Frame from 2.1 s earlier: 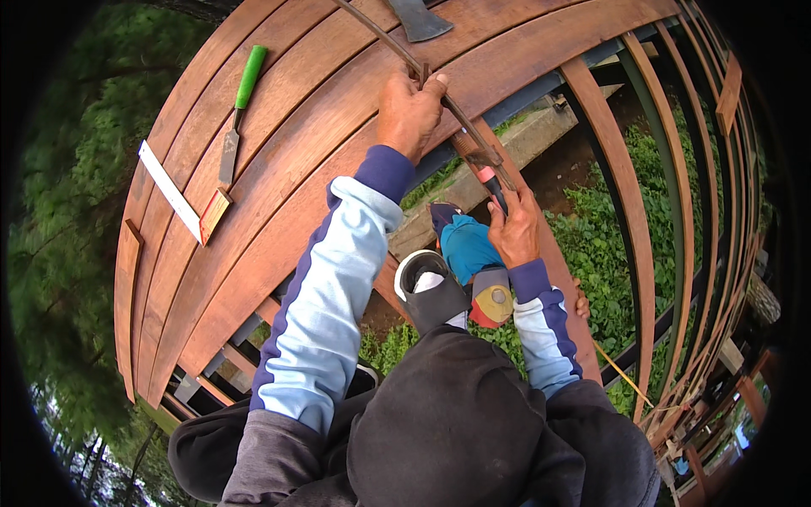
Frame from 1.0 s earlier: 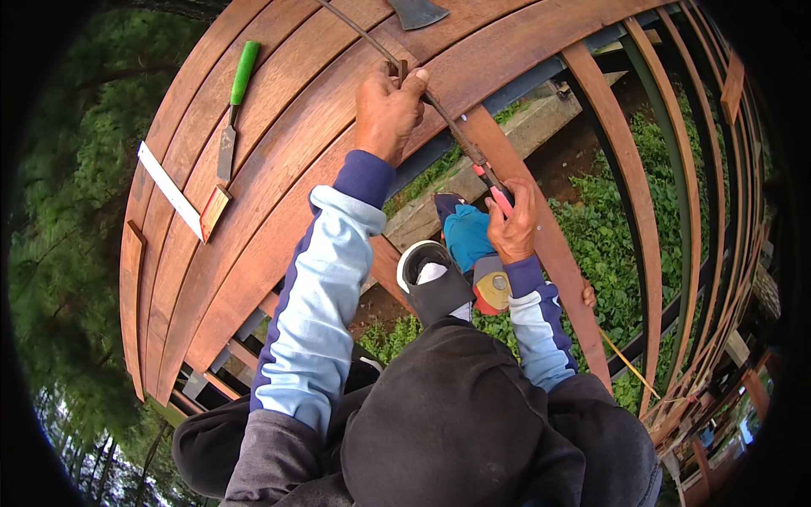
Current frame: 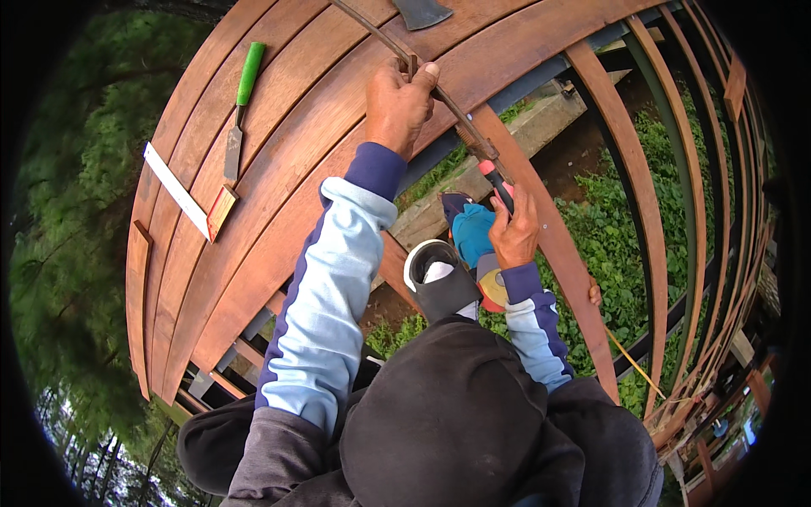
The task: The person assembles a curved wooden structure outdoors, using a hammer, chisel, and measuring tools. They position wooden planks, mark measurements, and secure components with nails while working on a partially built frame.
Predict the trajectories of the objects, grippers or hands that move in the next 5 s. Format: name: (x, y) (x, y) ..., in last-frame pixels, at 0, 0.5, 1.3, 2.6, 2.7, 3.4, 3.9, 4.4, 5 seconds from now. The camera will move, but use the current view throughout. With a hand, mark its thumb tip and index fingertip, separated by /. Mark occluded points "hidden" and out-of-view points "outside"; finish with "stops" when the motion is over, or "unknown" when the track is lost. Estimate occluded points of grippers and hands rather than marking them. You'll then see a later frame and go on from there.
right hand: (496, 200)/(515, 184) (501, 197)/(522, 181) (497, 189)/(513, 189) (494, 184)/(507, 179) (493, 183)/(507, 180) (485, 184)/(503, 178) (502, 171)/(506, 180) (508, 176)/(512, 186) (504, 181)/(509, 189)

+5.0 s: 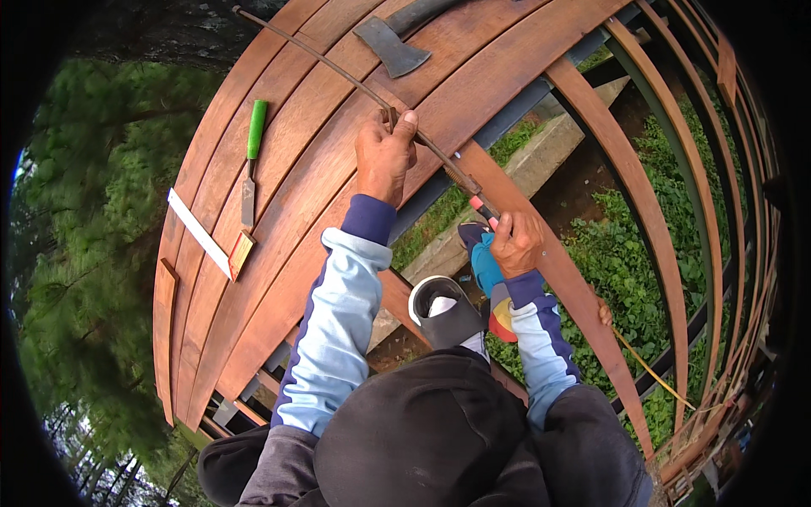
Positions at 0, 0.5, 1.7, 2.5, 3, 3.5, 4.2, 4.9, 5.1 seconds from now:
right hand: (499, 213)/(508, 219) (488, 217)/(502, 216) (483, 227)/(508, 222) (480, 231)/(505, 227) (478, 231)/(506, 233) (479, 228)/(502, 222) (479, 233)/(507, 224) (483, 234)/(507, 225) (489, 232)/(504, 227)

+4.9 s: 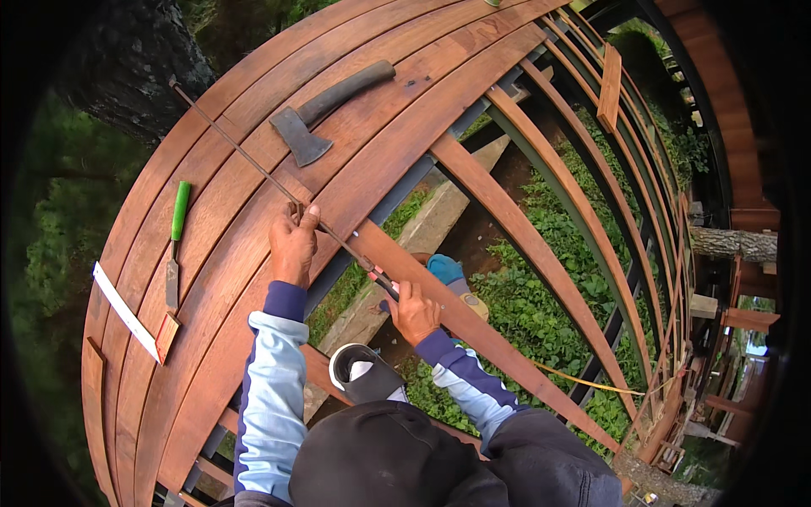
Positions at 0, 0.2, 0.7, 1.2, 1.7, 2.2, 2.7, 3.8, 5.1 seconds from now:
long metal bar clamp with pink and black handle: (307, 212) (307, 205) (310, 201) (309, 200) (309, 202) (310, 201) (310, 203) (308, 191) (293, 191)
right hand: (386, 296)/(406, 284) (391, 294)/(404, 287) (396, 294)/(408, 284) (396, 295)/(412, 282) (394, 295)/(408, 284) (395, 300)/(405, 291) (396, 295)/(411, 286) (404, 297)/(417, 294) (353, 358)/(358, 351)

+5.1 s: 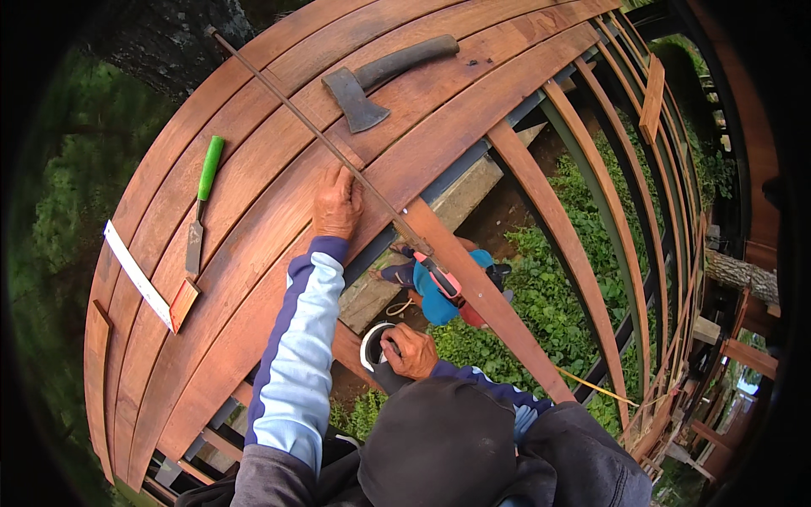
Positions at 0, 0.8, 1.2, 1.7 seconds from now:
right hand: (382, 342)/(387, 336) (380, 339)/(384, 336) (379, 339)/(383, 336) (474, 315)/(477, 308)

